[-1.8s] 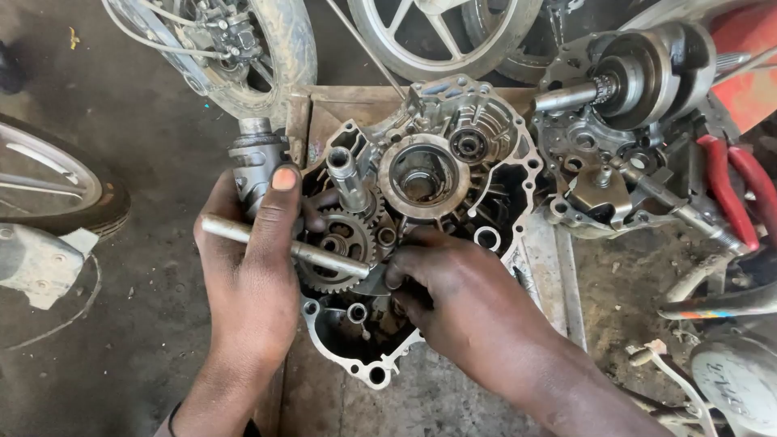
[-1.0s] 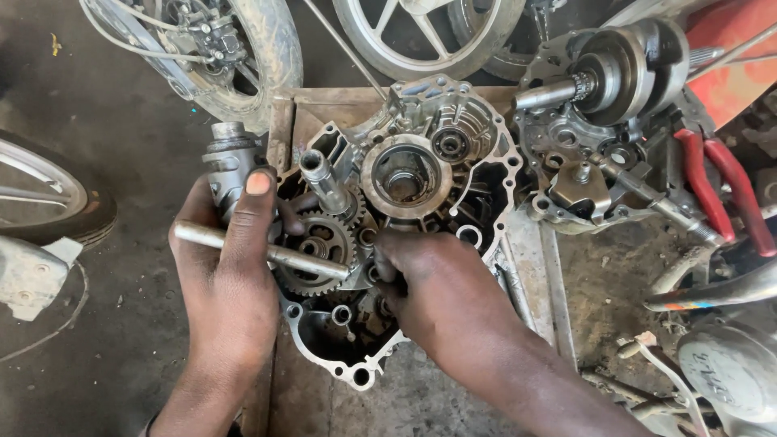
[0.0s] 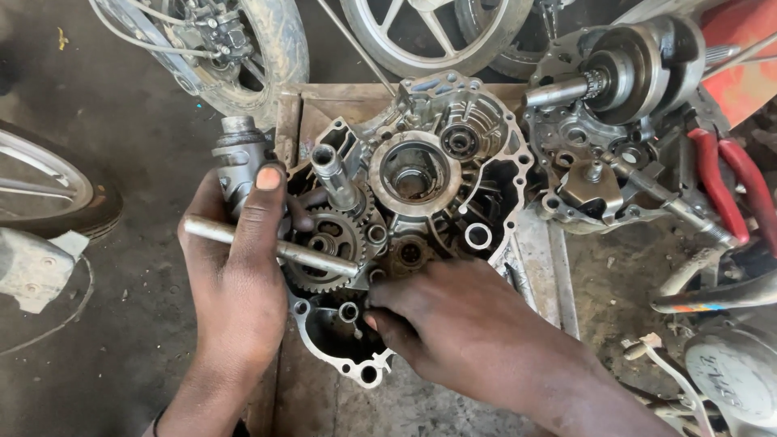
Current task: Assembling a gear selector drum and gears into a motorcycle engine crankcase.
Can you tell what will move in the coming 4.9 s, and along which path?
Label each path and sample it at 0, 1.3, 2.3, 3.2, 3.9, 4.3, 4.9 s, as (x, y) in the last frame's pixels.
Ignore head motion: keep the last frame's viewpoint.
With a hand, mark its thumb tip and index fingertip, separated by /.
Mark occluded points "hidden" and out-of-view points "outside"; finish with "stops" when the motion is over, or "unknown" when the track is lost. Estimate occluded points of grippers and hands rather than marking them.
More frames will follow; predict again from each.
grooved gear selector drum: (243, 168) (240, 169) (245, 171) (245, 173) (246, 173) (243, 161) (270, 120)
smooth steel rod: (273, 246) (276, 251) (284, 254) (284, 256) (284, 257) (274, 251) (276, 214)
left hand: (269, 168)/(277, 213) (274, 175)/(277, 201) (280, 177)/(278, 196) (277, 178)/(274, 203) (277, 178)/(278, 205) (269, 168)/(283, 165) (293, 124)/(299, 157)
right hand: (370, 326)/(401, 340) (379, 327)/(400, 320) (421, 290)/(401, 277) (399, 293)/(382, 215) (416, 294)/(386, 188) (411, 296)/(389, 196) (406, 287)/(387, 211)

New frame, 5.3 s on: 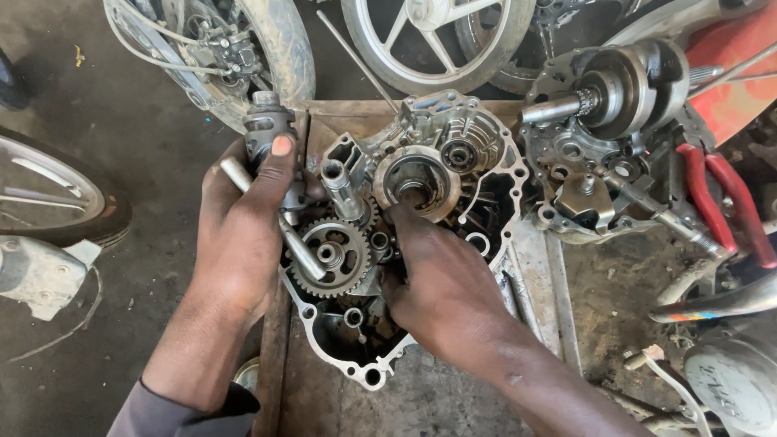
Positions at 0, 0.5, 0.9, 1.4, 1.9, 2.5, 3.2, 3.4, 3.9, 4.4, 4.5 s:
grooved gear selector drum: (265, 134) (264, 136) (264, 140) (266, 142) (263, 144) (262, 147) stops
left hand: (285, 134)/(308, 161) (284, 140)/(299, 160) (285, 142)/(299, 168) (289, 143)/(304, 160) (286, 146)/(303, 169) (283, 147)/(296, 174) (279, 150)/(293, 172) (280, 150)/(291, 173) (277, 149)/(287, 175) (278, 149)/(287, 177) (279, 149)/(292, 173)
right hand: (398, 298)/(389, 211) (427, 300)/(387, 202) (438, 298)/(385, 216) (434, 306)/(388, 213) (395, 300)/(384, 204) (430, 304)/(384, 208) (393, 292)/(382, 205) (389, 290)/(379, 212) (392, 272)/(388, 241) (395, 257)/(392, 236) (398, 259)/(393, 234)

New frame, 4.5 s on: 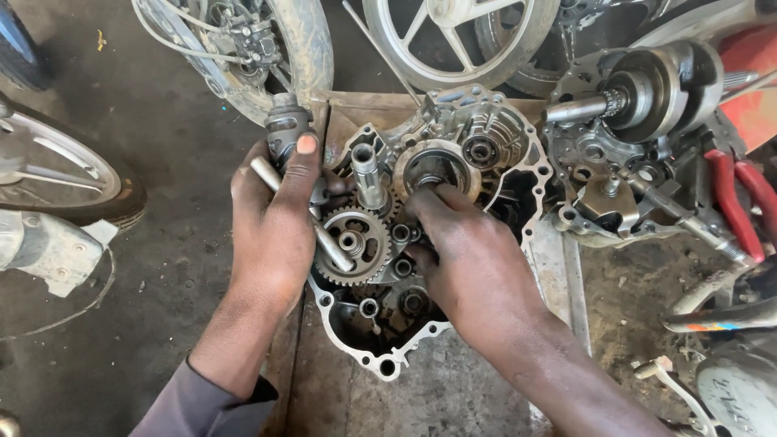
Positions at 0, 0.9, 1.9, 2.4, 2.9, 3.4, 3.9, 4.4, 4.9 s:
left hand: (308, 134)/(319, 160) (303, 135)/(312, 161) (303, 138)/(310, 162) (302, 137)/(306, 163) (302, 137)/(312, 160) (303, 137)/(313, 160) (302, 136)/(309, 168) (305, 137)/(310, 175) (304, 138)/(312, 162)
right hand: (418, 252)/(414, 227) (382, 289)/(400, 267) (388, 290)/(387, 298) (390, 303)/(392, 301) (403, 311)/(390, 281) (405, 311)/(392, 287) (415, 284)/(409, 273) (401, 291)/(417, 272) (399, 290)/(422, 280)

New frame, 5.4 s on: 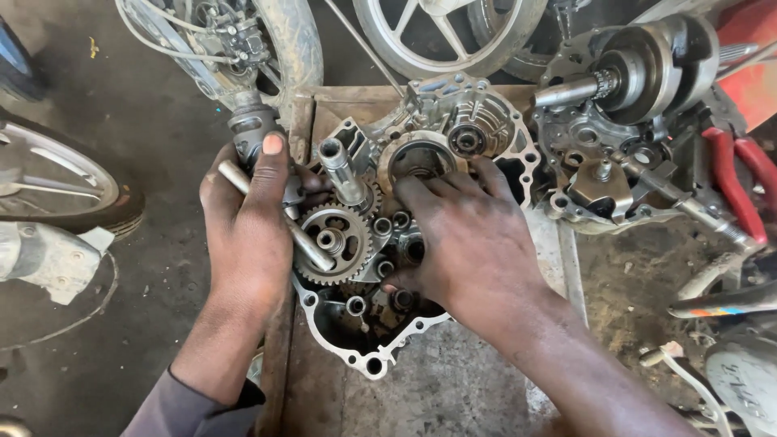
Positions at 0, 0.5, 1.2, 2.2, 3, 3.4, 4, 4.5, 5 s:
grooved gear selector drum: (254, 136) (252, 134) (258, 134) (232, 191) (271, 236) (282, 229) (289, 225) (290, 226) (278, 220)
smooth steel rod: (277, 216) (275, 216) (274, 218) (224, 259) (237, 316) (252, 311) (263, 312) (263, 312) (252, 307)
left hand: (272, 136)/(285, 162) (269, 135)/(284, 156) (270, 134)/(297, 168) (273, 189)/(268, 212) (299, 242)/(289, 256) (312, 241)/(310, 238) (317, 230)/(310, 245) (318, 230)/(315, 236) (304, 224)/(300, 219)
right hand: (391, 294)/(407, 207) (390, 285)/(416, 208) (391, 277)/(417, 197) (434, 234)/(407, 254) (407, 181)/(388, 185) (443, 159)/(401, 182) (429, 157)/(408, 146) (430, 159)/(399, 162) (426, 160)/(403, 158)

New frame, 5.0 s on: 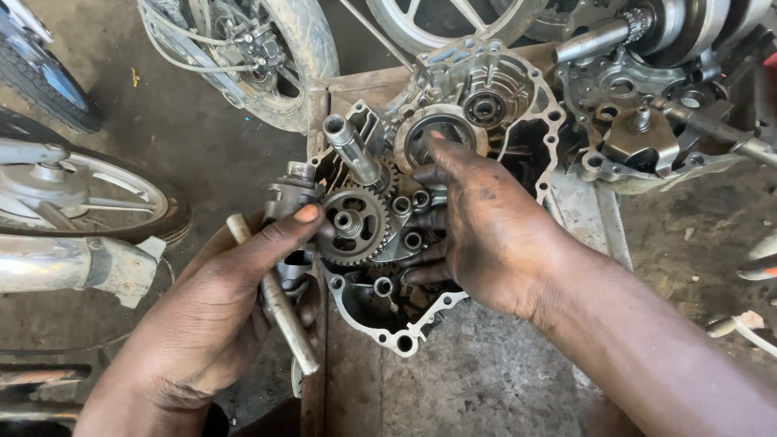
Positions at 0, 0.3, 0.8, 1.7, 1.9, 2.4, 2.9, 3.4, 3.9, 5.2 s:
grooved gear selector drum: (289, 209) (292, 210) (290, 211) (425, 214) (503, 213) (593, 195) (577, 263) (547, 260) (542, 290) (542, 290)
smooth steel rod: (273, 294) (282, 294) (280, 296) (450, 305) (494, 308) (609, 295) (578, 362) hidden hidden hidden
left hand: (314, 211)/(312, 206) (318, 211)/(330, 212) (316, 211)/(327, 212) (442, 225)/(452, 235) (433, 243)/(508, 190) (329, 197)/(301, 184) (386, 270)/(341, 170) (390, 257)/(346, 158) (369, 276)/(349, 186) (371, 277)/(356, 170)
right hand: (427, 132)/(410, 137) (423, 135)/(424, 136) (432, 121)/(422, 126) (456, 240)/(427, 188) (472, 241)/(452, 210) (551, 220)/(545, 197) (536, 256)/(571, 251) (511, 273)/(550, 275) (555, 189)/(543, 197) (439, 117)/(426, 117)

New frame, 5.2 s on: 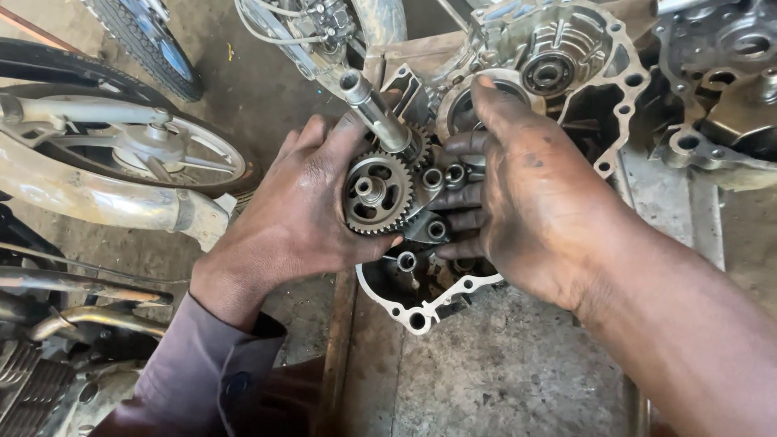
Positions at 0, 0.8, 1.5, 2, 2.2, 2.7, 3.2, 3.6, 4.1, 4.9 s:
steel shift fork: (430, 183) (430, 183) (430, 183) (433, 188) (433, 200) (485, 171) (591, 117) (478, 207) hidden hidden
left hand: (398, 251)/(391, 139) (419, 256)/(383, 134) (414, 250)/(392, 114) (413, 248)/(394, 134) (415, 246)/(397, 156) (411, 271)/(390, 123) (408, 248)/(366, 105) (406, 250)/(354, 98) (411, 249)/(367, 108) (407, 244)/(391, 141)
right hand: (470, 79)/(472, 84) (470, 84)/(474, 102) (462, 96)/(437, 103) (458, 196)/(435, 169) (434, 247)/(427, 203) (485, 210)/(487, 163) (576, 52)/(535, 123) (471, 249)/(424, 224) (495, 243)/(473, 235) (469, 259)/(433, 224)

